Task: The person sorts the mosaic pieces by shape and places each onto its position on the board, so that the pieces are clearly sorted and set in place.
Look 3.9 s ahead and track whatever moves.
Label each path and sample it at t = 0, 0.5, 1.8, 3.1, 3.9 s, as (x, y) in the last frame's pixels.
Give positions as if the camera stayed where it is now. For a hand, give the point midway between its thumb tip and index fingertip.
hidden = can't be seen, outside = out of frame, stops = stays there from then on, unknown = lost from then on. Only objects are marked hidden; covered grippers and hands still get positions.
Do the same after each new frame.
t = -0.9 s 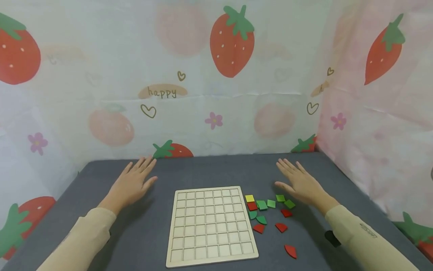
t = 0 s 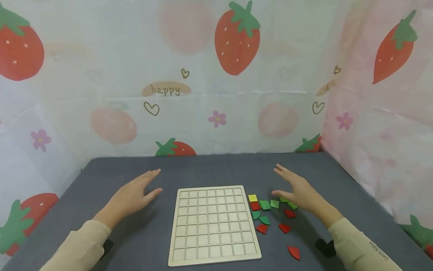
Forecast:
medium green square tile: (265, 205) (265, 205) (265, 205) (264, 203) (259, 197)
left hand: (163, 177) (166, 182) (175, 199) (177, 208) (177, 209)
right hand: (267, 178) (264, 180) (261, 195) (261, 200) (253, 190)

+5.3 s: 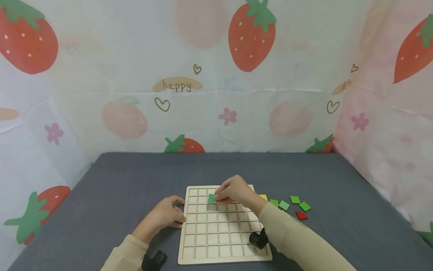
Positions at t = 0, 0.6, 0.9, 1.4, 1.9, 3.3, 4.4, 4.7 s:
medium green square tile: (212, 199) (200, 200) (196, 201) (193, 205) (192, 207) stops
right hand: (212, 193) (200, 193) (197, 195) (194, 198) (193, 200) (234, 182) (259, 183) (259, 185)

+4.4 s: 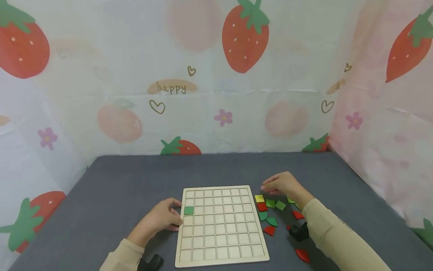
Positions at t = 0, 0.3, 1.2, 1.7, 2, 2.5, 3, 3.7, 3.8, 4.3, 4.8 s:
yellow square tile: (259, 199) (259, 199) (259, 198) (260, 198) (258, 198) (256, 193) (236, 194) (214, 202) (211, 203) (204, 206) (200, 207)
right hand: (256, 184) (256, 186) (255, 194) (256, 194) (254, 192) (251, 187) (234, 188) (214, 195) (212, 196) (204, 198) (200, 199)

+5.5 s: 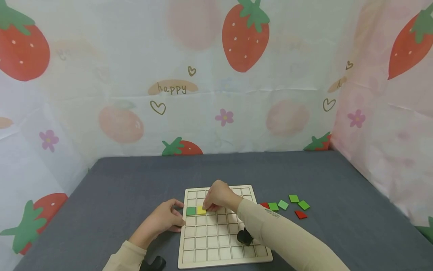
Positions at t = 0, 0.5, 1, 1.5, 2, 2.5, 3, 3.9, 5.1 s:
pale green square tile: (283, 205) (283, 205) (283, 205) (283, 205) (283, 205) (284, 206) (282, 207) (282, 204) (259, 198)
right hand: (202, 203) (206, 195) (232, 186) (255, 188) (272, 190) (275, 196) (276, 201) (277, 200) (255, 192)

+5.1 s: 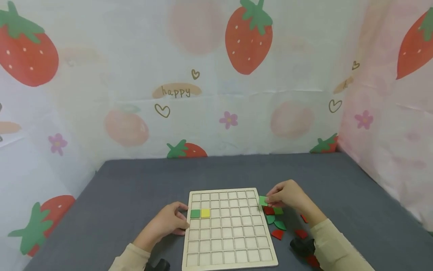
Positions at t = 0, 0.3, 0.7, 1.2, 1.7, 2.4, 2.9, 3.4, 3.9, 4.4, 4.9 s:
pale green square tile: (263, 201) (250, 203) (235, 203) (225, 207) (218, 209) (216, 211) stops
right hand: (259, 195) (247, 196) (234, 197) (224, 200) (217, 202) (216, 204) (215, 205) (219, 197) (244, 191) (262, 191) (272, 196)

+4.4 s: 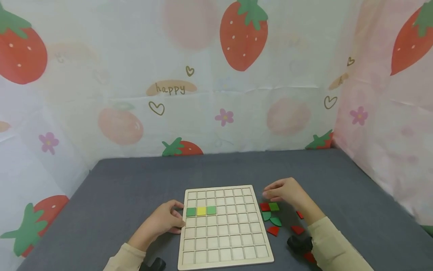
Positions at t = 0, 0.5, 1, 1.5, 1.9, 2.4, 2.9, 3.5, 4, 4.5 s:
bright green square tile: (274, 206) (274, 206) (274, 207) (273, 208) (274, 207) (273, 204) (266, 202) (251, 201) (238, 202) (229, 204)
right hand: (258, 188) (268, 193) (269, 200) (270, 203) (271, 203) (269, 198) (261, 197) (249, 195) (237, 196) (228, 198)

